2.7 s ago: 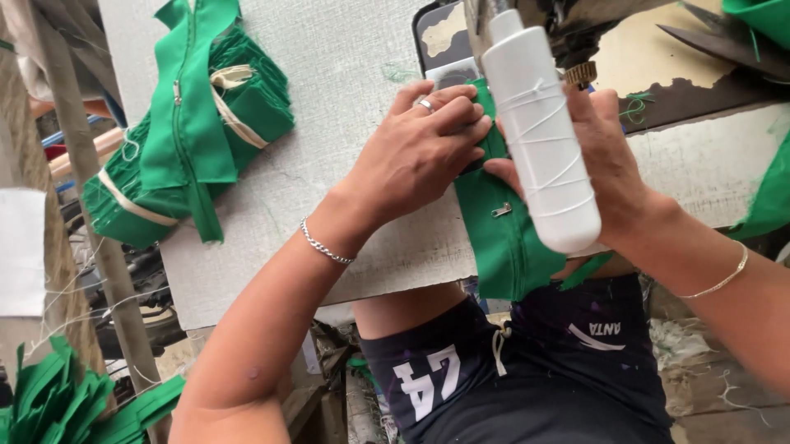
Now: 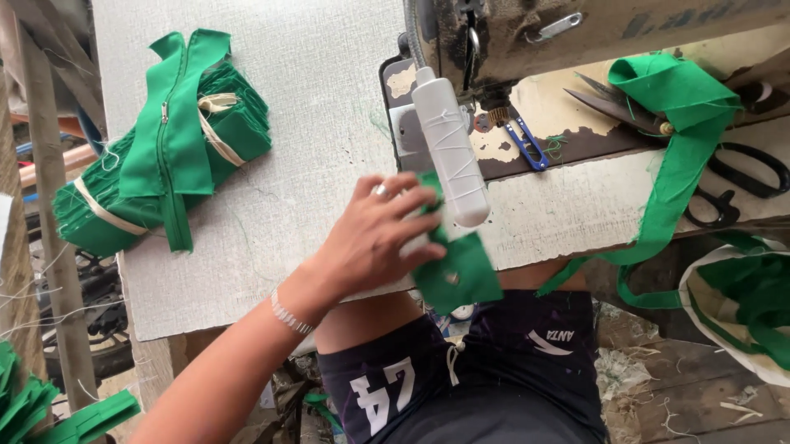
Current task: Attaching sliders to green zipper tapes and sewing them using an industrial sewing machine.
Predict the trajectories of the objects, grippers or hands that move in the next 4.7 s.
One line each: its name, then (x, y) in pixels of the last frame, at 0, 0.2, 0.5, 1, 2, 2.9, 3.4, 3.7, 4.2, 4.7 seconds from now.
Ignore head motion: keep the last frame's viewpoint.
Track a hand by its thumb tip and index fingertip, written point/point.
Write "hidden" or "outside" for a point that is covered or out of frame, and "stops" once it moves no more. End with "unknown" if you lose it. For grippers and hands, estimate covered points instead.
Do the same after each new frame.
green zipper tape with metal slider: (454, 265) (385, 293) (387, 287) (383, 294) (397, 266) (438, 332) (455, 354) (461, 348) (470, 339) (469, 352)
blue thread snips: (525, 142) (525, 142) (469, 173) (386, 221) (505, 174) stops
left hand: (445, 252)/(432, 223) (376, 283)/(367, 271) (372, 261)/(355, 243) (364, 258)/(360, 253) (392, 286)/(361, 254) (426, 337)/(418, 319) (407, 322)/(447, 322) (441, 333)/(448, 321) (451, 347)/(436, 322) (446, 343)/(428, 355)

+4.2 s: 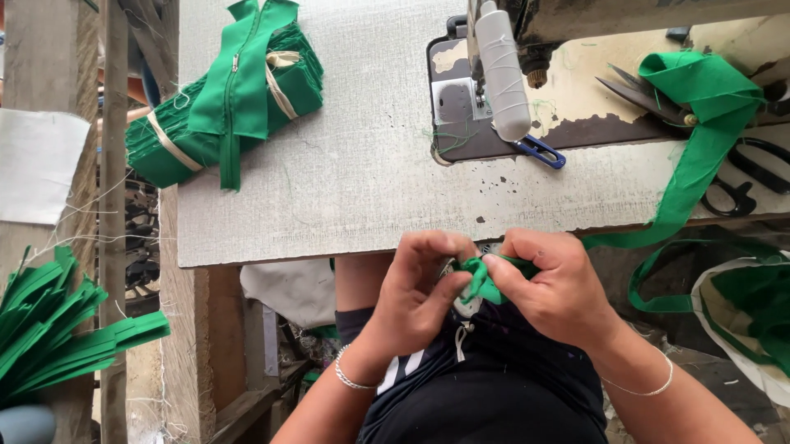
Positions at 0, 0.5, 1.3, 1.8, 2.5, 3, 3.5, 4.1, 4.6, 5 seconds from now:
green zipper tape with metal slider: (484, 281) (484, 286) (501, 301) (485, 302) (462, 299) (495, 320) (493, 317) (506, 326) (500, 309) (493, 303)
left hand: (467, 281)/(456, 259) (464, 275)/(447, 282) (485, 291)/(474, 283) (470, 296)/(449, 285) (449, 296)/(454, 288) (466, 303)/(465, 301) (479, 312)/(463, 278) (405, 274)/(410, 286) (496, 290)/(484, 275) (482, 272)/(492, 260)
right hand: (487, 256)/(510, 283) (488, 257)/(517, 289) (493, 258)/(522, 280) (484, 278)/(518, 304) (473, 295)/(456, 281) (478, 295)/(473, 295) (482, 282)/(476, 296) (512, 309)/(513, 319) (510, 283)/(509, 300) (501, 289)/(503, 300)

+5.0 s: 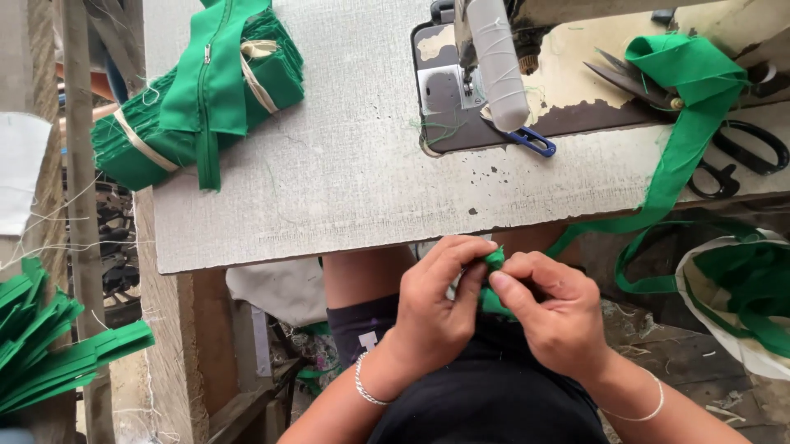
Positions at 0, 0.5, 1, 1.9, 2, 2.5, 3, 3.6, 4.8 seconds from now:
green zipper tape with metal slider: (492, 294) (490, 332) (489, 336) (511, 353) (510, 357) (499, 309) (486, 295) (482, 301) (486, 270)
left hand: (481, 263)/(491, 250) (472, 274)/(477, 275) (461, 274)/(477, 256) (480, 328)/(475, 313) (459, 318)/(452, 309) (479, 321)/(472, 308) (477, 285)/(482, 297) (466, 262)/(468, 278) (474, 278)/(477, 285)
right hand: (499, 278)/(502, 289) (498, 274)/(512, 296) (487, 278)/(491, 305) (479, 310)/(497, 333) (493, 308)/(498, 326) (496, 316)/(502, 322) (503, 289)/(496, 311) (478, 287)/(469, 295) (493, 282)/(490, 271)

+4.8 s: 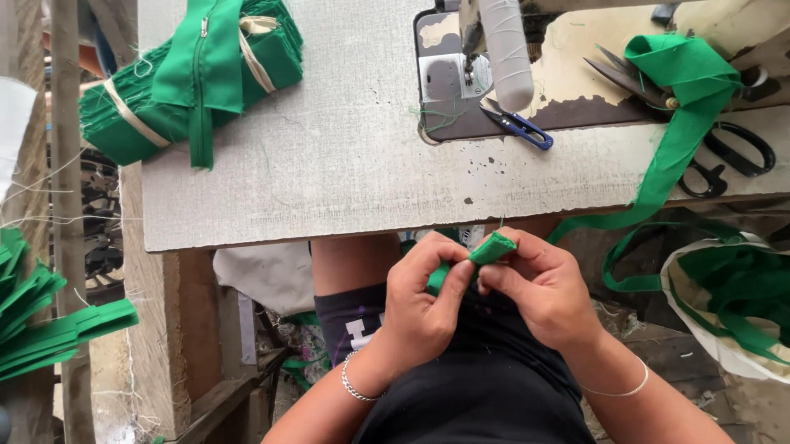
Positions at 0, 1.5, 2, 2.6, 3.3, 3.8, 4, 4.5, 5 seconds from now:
green zipper tape with metal slider: (479, 257) (540, 327) (218, 166) (348, 132) (329, 193) (331, 202) (332, 201) (351, 206) (343, 208)
blue thread snips: (518, 126) (518, 126) (518, 126) (518, 126) (518, 126) (530, 144) (550, 153) (532, 231) (526, 231)
left hand: (467, 263)/(469, 271) (540, 329)/(540, 329) (245, 207)/(198, 256) (465, 226)/(472, 188) (459, 254)/(445, 206) (451, 210)/(446, 191) (454, 210)/(453, 193) (466, 206)/(467, 192) (453, 211)/(455, 204)
right hand: (485, 270)/(482, 259) (546, 348)/(565, 350) (358, 226)/(310, 214) (476, 220)/(474, 204) (488, 234)/(486, 206) (527, 148)/(525, 136) (552, 164)/(542, 153) (497, 239)/(498, 227) (492, 233)/(492, 226)

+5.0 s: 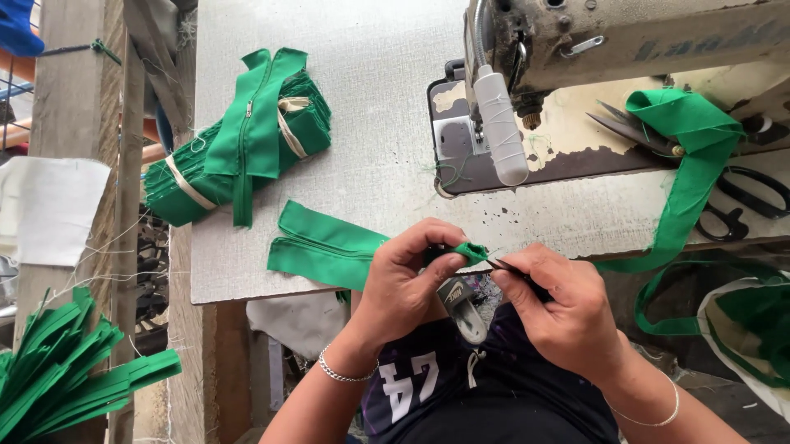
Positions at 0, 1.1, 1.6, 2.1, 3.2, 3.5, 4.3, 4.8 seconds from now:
blue thread snips: (521, 276) (515, 261) (504, 274) (490, 277) (502, 286) (503, 275) (513, 278) (509, 287)
left hand: (460, 256)/(462, 249) (466, 275)/(454, 261) (474, 284)/(455, 268) (470, 281)/(435, 269) (470, 289)/(430, 278) (464, 285)/(446, 263) (463, 278)/(467, 274) (464, 287)/(472, 283)
right hand: (499, 275)/(499, 269) (501, 272)/(513, 262) (496, 289)/(508, 276) (487, 293)/(505, 280) (487, 296)/(502, 287) (488, 287)/(502, 276) (502, 293)/(512, 280) (497, 302)/(507, 290)

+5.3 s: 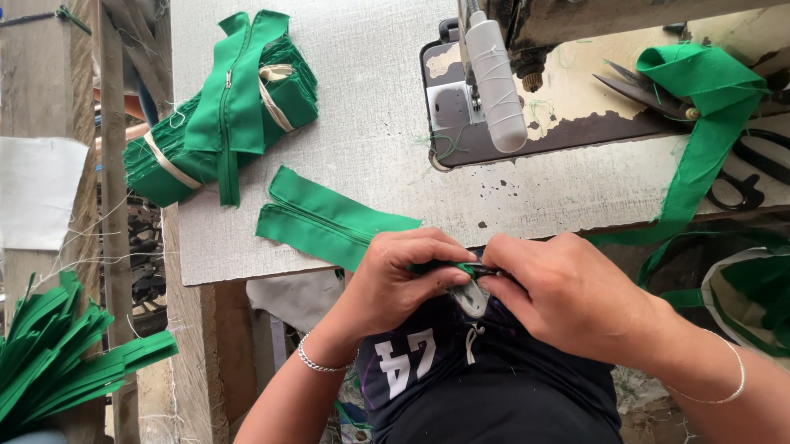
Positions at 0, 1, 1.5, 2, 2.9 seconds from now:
green zipper tape with metal slider: (352, 232) (352, 232) (341, 228) (353, 233) (349, 251)
blue thread snips: (486, 269) (486, 272) (541, 140) (571, 142) (571, 142)
left hand: (467, 274)/(472, 260) (469, 277)/(477, 266) (455, 226)/(453, 227) (462, 231)/(462, 223) (459, 236)/(466, 227)
right hand: (484, 279)/(497, 272) (481, 284)/(500, 277) (541, 149)/(548, 136) (458, 241)/(456, 241) (495, 212)/(492, 213)

